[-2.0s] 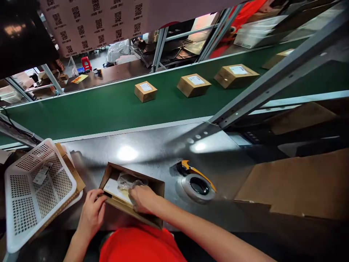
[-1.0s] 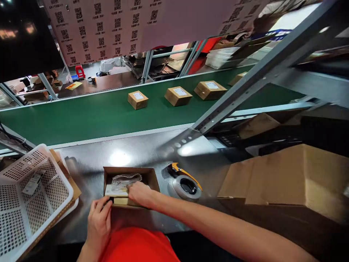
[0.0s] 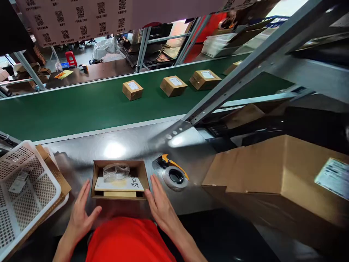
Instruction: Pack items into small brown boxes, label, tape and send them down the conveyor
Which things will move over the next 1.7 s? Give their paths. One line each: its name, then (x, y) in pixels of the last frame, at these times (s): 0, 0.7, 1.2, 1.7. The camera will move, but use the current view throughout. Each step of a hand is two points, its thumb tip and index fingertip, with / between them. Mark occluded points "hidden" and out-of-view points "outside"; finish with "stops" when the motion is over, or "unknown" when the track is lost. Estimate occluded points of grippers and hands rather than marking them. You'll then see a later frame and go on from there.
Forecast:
left hand: (96, 203)/(91, 183) (111, 206)/(109, 200) (113, 193)/(111, 189) (111, 178)/(111, 172)
right hand: (147, 189)/(148, 175) (141, 205)/(142, 178) (129, 210)/(133, 188) (129, 185)/(134, 171)

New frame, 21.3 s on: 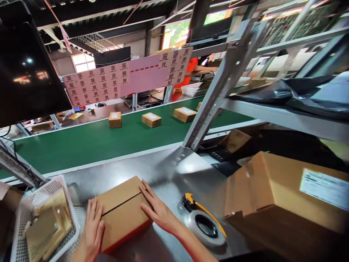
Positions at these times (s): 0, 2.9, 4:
larger brown cardboard box: (121, 212) (117, 226) (129, 232)
yellow tape dispenser with tape roll: (203, 223) (115, 214) (113, 216)
left hand: (99, 220)/(100, 203) (75, 202)/(77, 209) (101, 190)/(103, 205)
right hand: (141, 203)/(139, 185) (134, 222)/(121, 212) (126, 224)/(117, 214)

